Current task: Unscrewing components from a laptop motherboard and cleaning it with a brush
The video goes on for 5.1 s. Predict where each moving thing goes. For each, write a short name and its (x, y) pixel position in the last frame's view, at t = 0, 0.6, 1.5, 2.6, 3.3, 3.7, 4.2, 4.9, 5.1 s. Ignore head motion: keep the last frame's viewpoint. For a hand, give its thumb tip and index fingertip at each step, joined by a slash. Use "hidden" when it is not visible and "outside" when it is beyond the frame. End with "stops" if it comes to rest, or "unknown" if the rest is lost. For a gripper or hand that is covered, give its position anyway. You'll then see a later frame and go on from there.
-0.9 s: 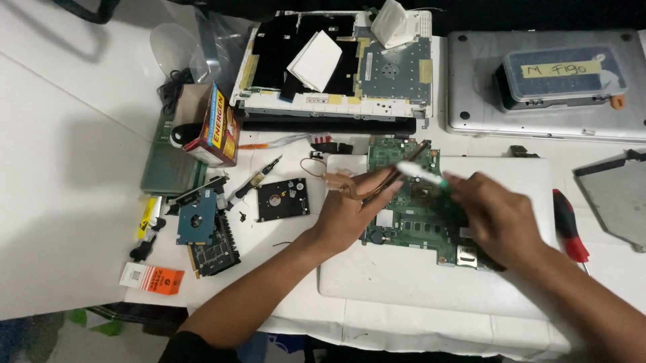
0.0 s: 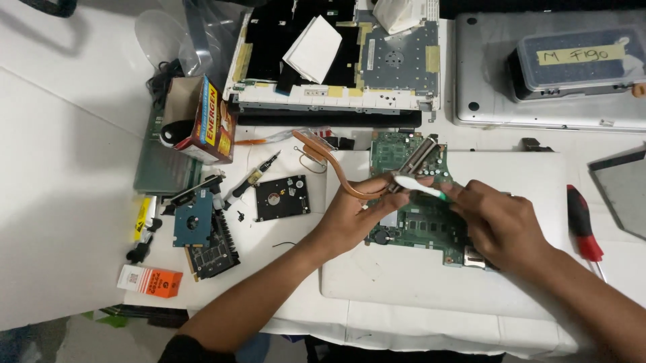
white and green toothbrush: (442, 196) (439, 202) (474, 173) (526, 179) (445, 196) (487, 162) (502, 156) (466, 202) (459, 215)
finned heatsink with copper heat pipe: (396, 182) (397, 182) (398, 186) (450, 212) (400, 181) (401, 182) (402, 182) (403, 195) (406, 196)
left hand: (406, 198)/(427, 181) (388, 176)/(427, 184) (387, 175)/(425, 170) (420, 217)/(442, 182) (397, 194)/(419, 193) (400, 195)/(408, 160) (398, 192)/(422, 172) (397, 198)/(413, 176) (401, 198)/(414, 185)
right hand: (463, 204)/(447, 188) (467, 207)/(448, 199) (488, 177)/(481, 170) (494, 184)/(493, 198) (458, 206)/(452, 188) (497, 170)/(497, 162) (511, 166)/(513, 154) (471, 200)/(469, 194) (468, 215)/(449, 205)

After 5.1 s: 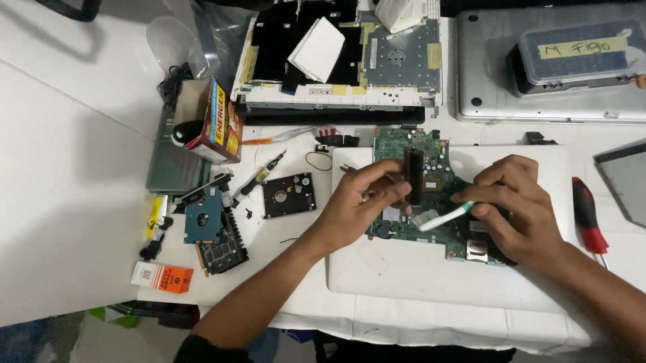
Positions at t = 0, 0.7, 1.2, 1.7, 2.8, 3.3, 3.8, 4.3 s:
white and green toothbrush: (466, 207) (479, 167) (480, 173) (481, 182) (491, 165) (481, 182) (486, 190) (488, 170)
left hand: (408, 190)/(420, 177) (410, 194)/(421, 177) (414, 201)/(425, 185) (415, 207)/(428, 185) (409, 198)/(421, 188) (408, 196)/(423, 186) (412, 203)/(429, 192) (412, 203)/(423, 182)
right hand: (475, 207)/(457, 197) (484, 165)/(474, 162) (488, 169)/(476, 167) (485, 180)/(474, 176) (499, 160)/(489, 165) (485, 175)/(480, 180) (493, 191)/(483, 185) (499, 172)/(490, 164)

